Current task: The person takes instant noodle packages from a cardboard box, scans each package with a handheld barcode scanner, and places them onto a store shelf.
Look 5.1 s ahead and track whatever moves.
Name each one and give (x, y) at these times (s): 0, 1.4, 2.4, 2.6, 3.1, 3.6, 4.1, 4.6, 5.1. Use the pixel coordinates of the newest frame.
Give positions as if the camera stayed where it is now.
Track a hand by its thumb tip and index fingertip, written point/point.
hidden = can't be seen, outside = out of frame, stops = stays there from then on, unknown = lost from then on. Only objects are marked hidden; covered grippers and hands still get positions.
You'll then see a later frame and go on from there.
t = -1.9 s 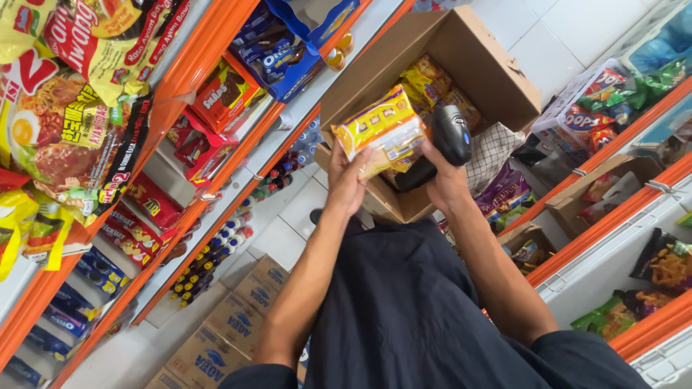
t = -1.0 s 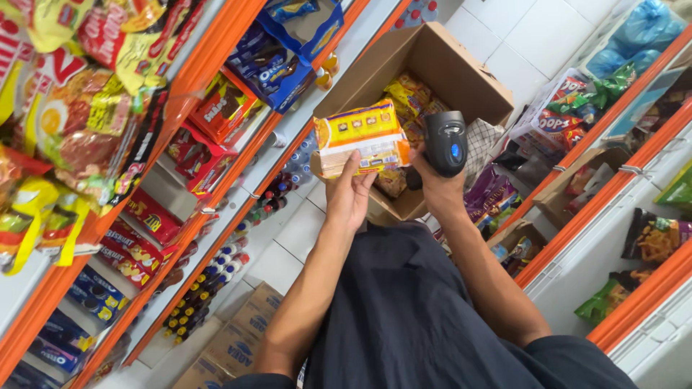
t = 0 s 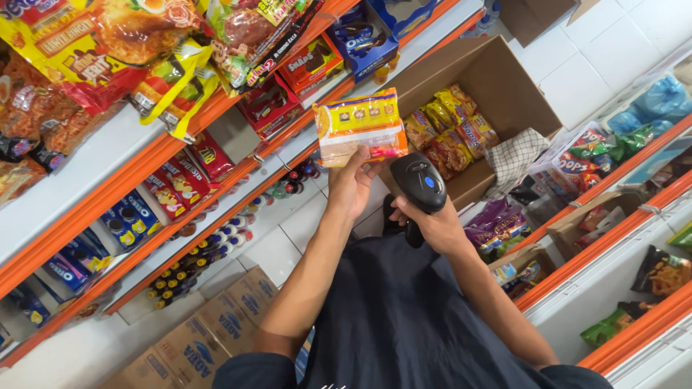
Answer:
black handheld barcode scanner: (418, 184) (451, 137) (395, 168) (390, 168) (379, 121) (228, 152) (55, 225) outside outside
orange-yellow Sedaap Ayam Bawang noodle packet: (360, 130) (381, 100) (331, 117) (326, 117) (298, 155) (198, 223) (57, 285) outside outside
left hand: (363, 150)/(359, 132) (396, 122)/(386, 108) (344, 139)/(341, 122) (341, 140)/(339, 124) (313, 169)/(294, 157) (149, 259)/(145, 232) (0, 339)/(4, 315) outside outside
right hand: (398, 200)/(397, 199) (436, 158)/(436, 160) (381, 188)/(385, 190) (374, 190)/(377, 191) (346, 159)/(355, 121) (225, 195)/(203, 161) (79, 269)/(54, 237) outside outside

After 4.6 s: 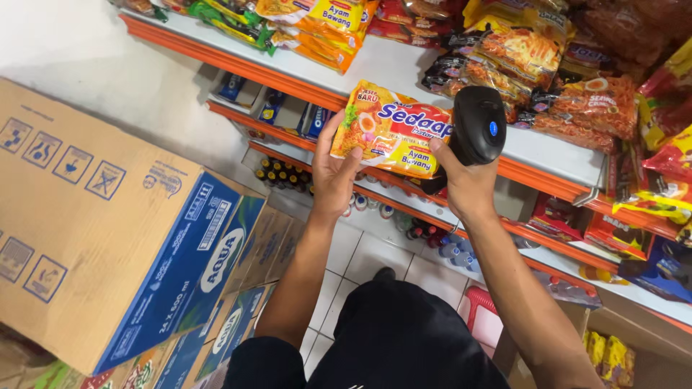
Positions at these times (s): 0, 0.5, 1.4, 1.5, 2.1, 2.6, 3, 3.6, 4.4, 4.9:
black handheld barcode scanner: (478, 125) (484, 122) (359, 109) (360, 77) (319, 17) (320, 18) (325, 42) (495, 265) outside (546, 367)
orange-yellow Sedaap Ayam Bawang noodle packet: (394, 131) (399, 122) (334, 45) (332, 15) outside outside outside outside hidden hidden
left hand: (359, 150)/(344, 113) (363, 141)/(350, 107) (283, 73)/(279, 51) (274, 65)/(272, 43) (328, 64)/(306, 39) (331, 63)/(307, 33) (327, 61)/(306, 22) (494, 259)/(495, 244) (552, 386)/outside outside
right hand: (432, 143)/(451, 118) (439, 138)/(457, 120) (371, 108)/(365, 68) (365, 86)/(366, 46) (338, 44)/outside (345, 39)/outside (346, 59)/(337, 3) (493, 277)/(512, 252) outside (544, 376)/(551, 372)

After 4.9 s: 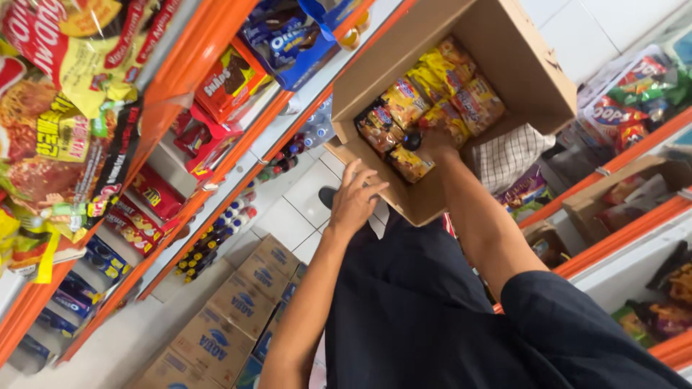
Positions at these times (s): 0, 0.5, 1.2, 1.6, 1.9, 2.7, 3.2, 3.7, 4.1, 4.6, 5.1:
black handheld barcode scanner: (414, 139) (414, 134) (442, 161) (442, 142) (444, 149) (418, 182) (404, 199) (401, 199) (421, 157) (416, 186) (403, 203)
yellow and red Sedaap noodle packet: (443, 121) (442, 118) (382, 160) (364, 157) (359, 162) (326, 144) (318, 142) (321, 143) (338, 150) (327, 141) (326, 146)
left hand: (375, 199)/(387, 186) (375, 196)/(387, 182) (363, 160)/(360, 145) (365, 170)/(345, 145) (339, 174)/(334, 151) (336, 162)/(337, 144) (328, 160)/(328, 142) (319, 160)/(329, 143) (347, 169)/(351, 152) (335, 159)/(338, 142) (335, 164)/(338, 143)
right hand: (417, 151)/(424, 135) (424, 138)/(428, 128) (431, 192)/(406, 164) (410, 172)/(421, 149) (405, 177)/(420, 155) (396, 200)/(398, 188) (386, 221)/(388, 213) (383, 221)/(385, 213) (386, 180)/(398, 166) (398, 204)/(398, 190) (386, 226)/(387, 213)

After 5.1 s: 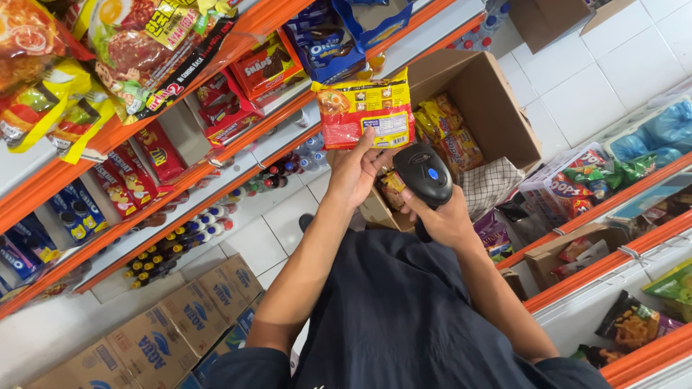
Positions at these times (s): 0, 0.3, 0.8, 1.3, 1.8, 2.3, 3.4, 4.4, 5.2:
black handheld barcode scanner: (423, 176) (446, 156) (392, 144) (195, 178) outside outside outside outside (336, 203)
yellow and red Sedaap noodle packet: (364, 113) (370, 139) (315, 157) (144, 224) outside outside outside outside hidden
left hand: (368, 132)/(371, 118) (371, 156)/(351, 130) (253, 173)/(229, 149) (110, 251)/(125, 232) outside outside outside outside (295, 202)/(295, 185)
right hand: (405, 194)/(405, 186) (417, 176)/(423, 153) (353, 176)/(373, 132) (185, 214)/(180, 184) outside outside outside outside (318, 222)/(324, 209)

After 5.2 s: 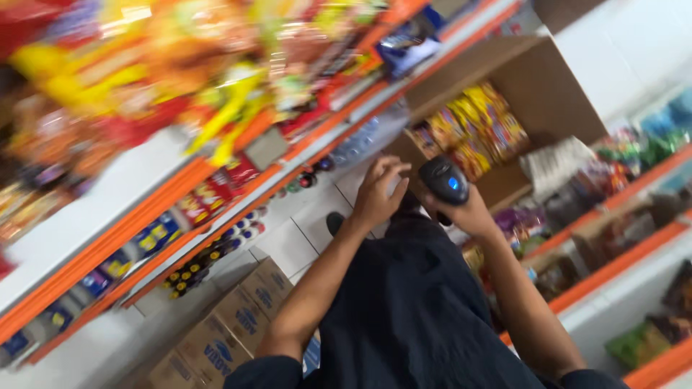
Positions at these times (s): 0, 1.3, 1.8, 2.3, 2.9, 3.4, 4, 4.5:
black handheld barcode scanner: (444, 182) (468, 131) (487, 112) (532, 116) (524, 114) (535, 111) (508, 159) (504, 160)
yellow and red Sedaap noodle packet: hidden (462, 161) (477, 148) (473, 130) (456, 125) (461, 120) (444, 113) (443, 113)
left hand: (407, 182)/(407, 165) (454, 166)/(459, 154) (489, 169)/(486, 125) (474, 146)/(465, 135) (446, 137)/(448, 133) (470, 133)/(457, 126) (456, 123)/(445, 117) (455, 123)/(445, 118)
right hand: (428, 202)/(430, 189) (473, 147)/(474, 133) (482, 137)/(482, 120) (522, 128)/(511, 127) (491, 142)/(503, 127) (506, 135)/(511, 122) (493, 177)/(495, 168) (489, 179)/(488, 170)

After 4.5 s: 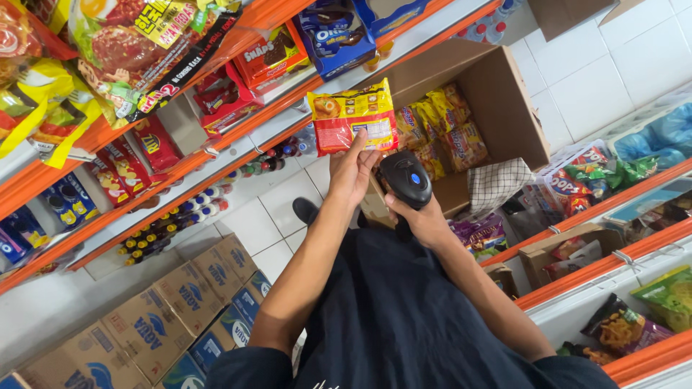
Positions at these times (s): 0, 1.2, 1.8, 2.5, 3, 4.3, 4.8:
black handheld barcode scanner: (405, 180) (404, 177) (394, 139) (163, 182) outside outside outside
yellow and red Sedaap noodle packet: (353, 120) (357, 119) (326, 165) (127, 235) outside outside outside
left hand: (362, 134)/(358, 125) (363, 133)/(363, 124) (335, 179)/(319, 167) (95, 252)/(111, 229) outside outside outside
right hand: (387, 200)/(390, 189) (386, 195)/(389, 192) (376, 163)/(380, 146) (169, 224)/(163, 198) outside outside outside

